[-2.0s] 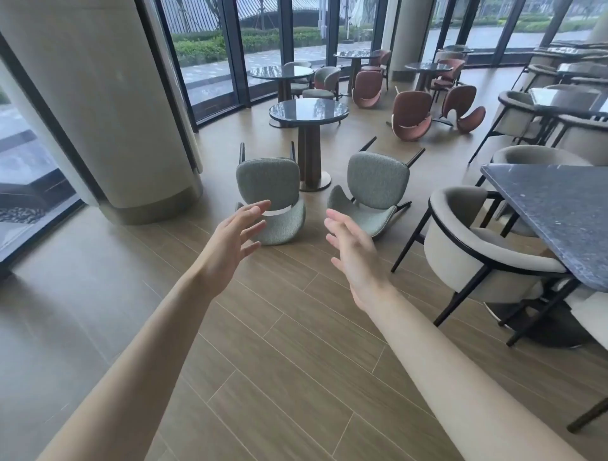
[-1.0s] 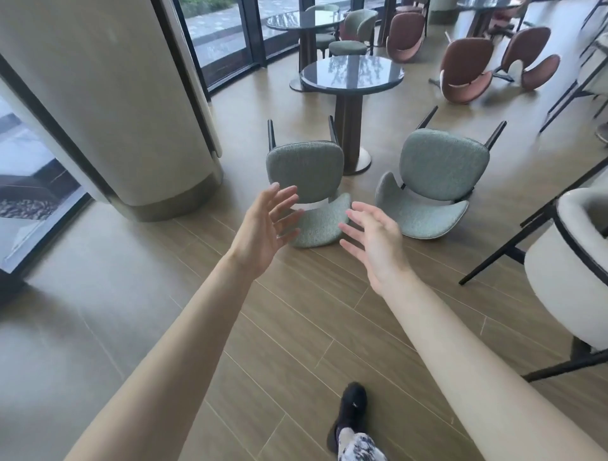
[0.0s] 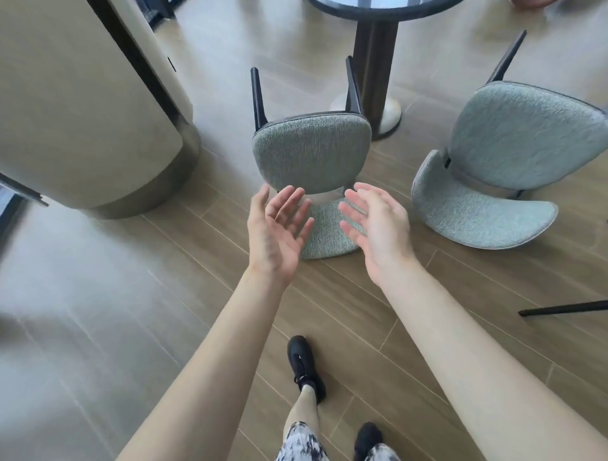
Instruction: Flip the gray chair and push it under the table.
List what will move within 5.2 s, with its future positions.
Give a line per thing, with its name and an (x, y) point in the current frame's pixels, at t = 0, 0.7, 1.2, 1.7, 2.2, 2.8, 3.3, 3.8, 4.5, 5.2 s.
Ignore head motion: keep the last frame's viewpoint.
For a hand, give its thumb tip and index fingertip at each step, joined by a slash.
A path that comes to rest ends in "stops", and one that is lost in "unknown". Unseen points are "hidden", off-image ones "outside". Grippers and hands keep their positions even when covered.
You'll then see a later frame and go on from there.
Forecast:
gray upholstered chair: (312, 171) (312, 171) (312, 171) (314, 214) (319, 205) (312, 151) (304, 130) (297, 108) (299, 86) (301, 86)
left hand: (271, 186)/(296, 187) (297, 221)/(311, 222) (305, 251)/(314, 254) (303, 241)/(296, 251) (307, 237)/(301, 250) (289, 192)/(279, 211) (291, 153)/(280, 139) (300, 123)/(293, 125) (302, 110)/(284, 94) (276, 108)/(285, 92)
right hand: (360, 192)/(353, 184) (330, 223)/(329, 221) (327, 253)/(328, 254) (335, 238)/(341, 246) (349, 231)/(358, 244) (347, 188)/(382, 186) (335, 148)/(335, 151) (330, 143)/(325, 116) (314, 110)/(323, 76) (327, 107)/(329, 84)

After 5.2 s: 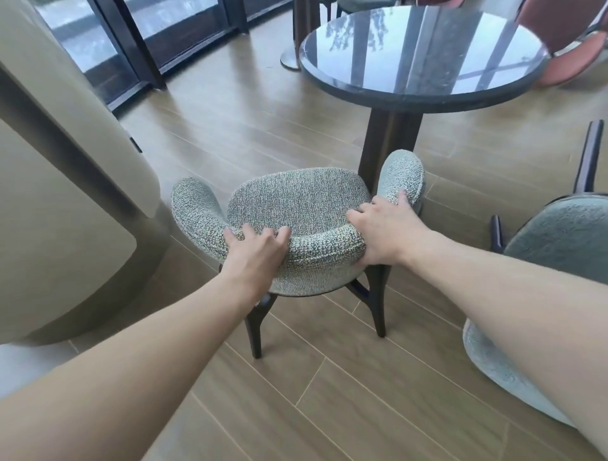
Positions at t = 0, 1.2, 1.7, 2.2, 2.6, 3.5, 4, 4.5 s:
gray upholstered chair: (302, 233) (302, 238) (301, 237) (316, 252) (315, 251) (284, 233) stops
left hand: (252, 270)/(271, 238) (220, 241)/(249, 226) (234, 249)/(261, 229) (249, 268)/(270, 256) (308, 295)/(303, 259) outside outside outside
right hand: (353, 268)/(354, 221) (314, 273)/(327, 247) (330, 283)/(334, 252) (362, 298)/(362, 266) (366, 299)/(356, 253) outside outside outside

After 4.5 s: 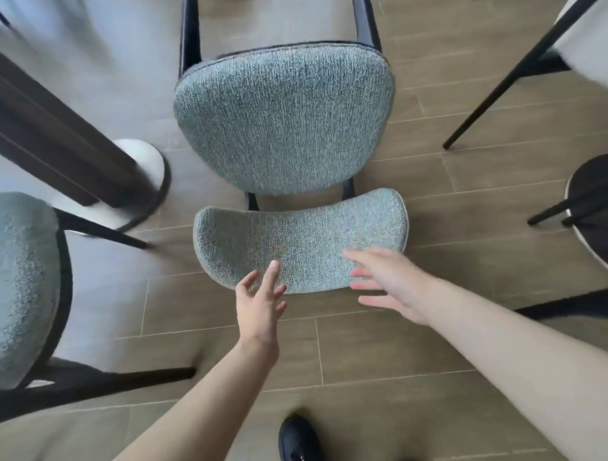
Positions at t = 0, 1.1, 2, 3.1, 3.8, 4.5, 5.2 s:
gray upholstered chair: (290, 157) (301, 208) (309, 224) (268, 285) (240, 127) (250, 87) (194, 116)
left hand: (276, 265)/(263, 271) (284, 273)/(269, 287) (282, 359)/(262, 378) outside (141, 234)/(145, 158) (146, 139)/(158, 129) (116, 188)/(117, 182)
right hand: (340, 261)/(347, 267) (348, 262)/(348, 262) (421, 322)/(434, 341) outside/(367, 396) (332, 240)/(296, 169) (297, 167)/(270, 108) (277, 206)/(232, 136)

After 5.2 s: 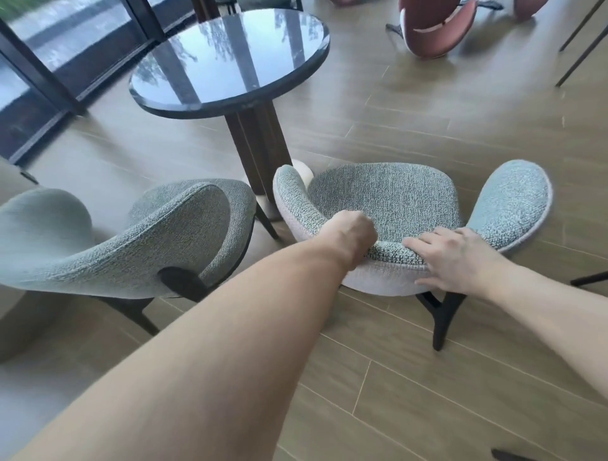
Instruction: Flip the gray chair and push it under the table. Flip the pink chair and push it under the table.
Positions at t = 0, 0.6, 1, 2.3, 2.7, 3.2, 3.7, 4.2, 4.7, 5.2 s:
gray upholstered chair: (394, 228) (394, 210) (393, 215) (375, 183) (376, 181) (375, 181) (376, 170) stops
left hand: (350, 246)/(349, 242) (360, 248)/(362, 220) (328, 227)/(339, 217) (342, 193)/(353, 185) (342, 188)/(356, 185) (355, 206)/(356, 185) (444, 138)/(446, 124) outside outside outside
right hand: (413, 286)/(405, 242) (441, 258)/(424, 214) (452, 260)/(436, 223) (455, 182)/(429, 159) (459, 170)/(437, 160) (451, 179)/(433, 162) (458, 104)/(446, 93) outside outside outside

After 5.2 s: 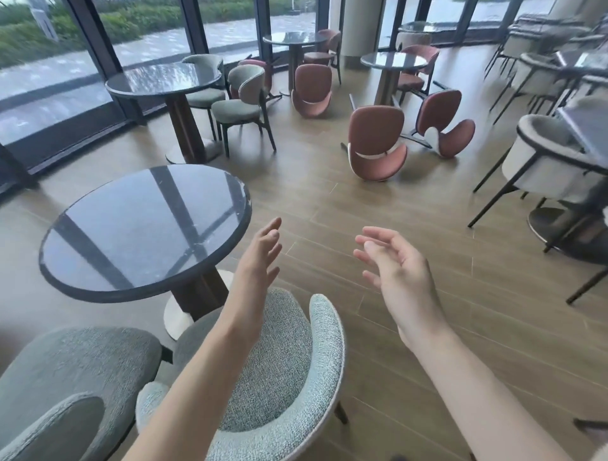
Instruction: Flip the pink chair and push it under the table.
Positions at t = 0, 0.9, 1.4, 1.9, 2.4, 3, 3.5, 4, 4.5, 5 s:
left hand: (281, 233)/(289, 211) (396, 121)/(389, 118) (379, 69)/(373, 70) (398, 55)/(397, 54) (395, 48)/(392, 48) (398, 33)/(398, 33) (410, 33)/(409, 35) (407, 35)/(407, 37) (397, 45)/(398, 47) (389, 72)/(392, 71)
right hand: (371, 241)/(363, 231) (438, 119)/(426, 118) (397, 77)/(392, 74) (412, 63)/(409, 59) (414, 54)/(412, 51) (415, 39)/(413, 36) (421, 40)/(419, 38) (415, 42)/(414, 41) (405, 54)/(404, 51) (400, 79)/(397, 77)

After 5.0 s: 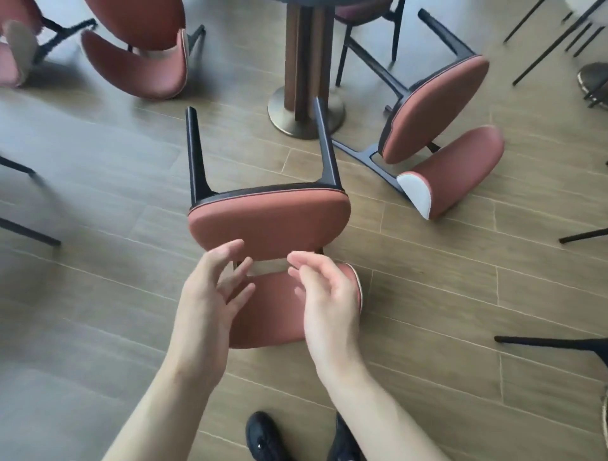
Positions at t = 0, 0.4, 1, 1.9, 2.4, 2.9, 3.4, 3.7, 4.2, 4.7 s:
pink padded chair: (271, 247) (271, 247) (271, 247) (283, 262) (284, 261) (283, 263) (278, 240) (273, 212) (268, 158) (267, 141)
left hand: (229, 258)/(250, 246) (270, 299)/(278, 291) (279, 314)/(278, 311) (261, 344)/(277, 326) (253, 343)/(277, 325) (251, 346)/(280, 328) (225, 347)/(272, 319) (211, 296)/(259, 268) (246, 195)/(241, 171) (272, 140)/(243, 137)
right hand: (305, 273)/(288, 261) (298, 308)/(295, 301) (286, 333)/(283, 320) (318, 328)/(296, 326) (319, 328)/(296, 326) (336, 331)/(299, 327) (355, 331)/(297, 320) (348, 285)/(296, 263) (309, 192)/(302, 154) (284, 148)/(296, 120)

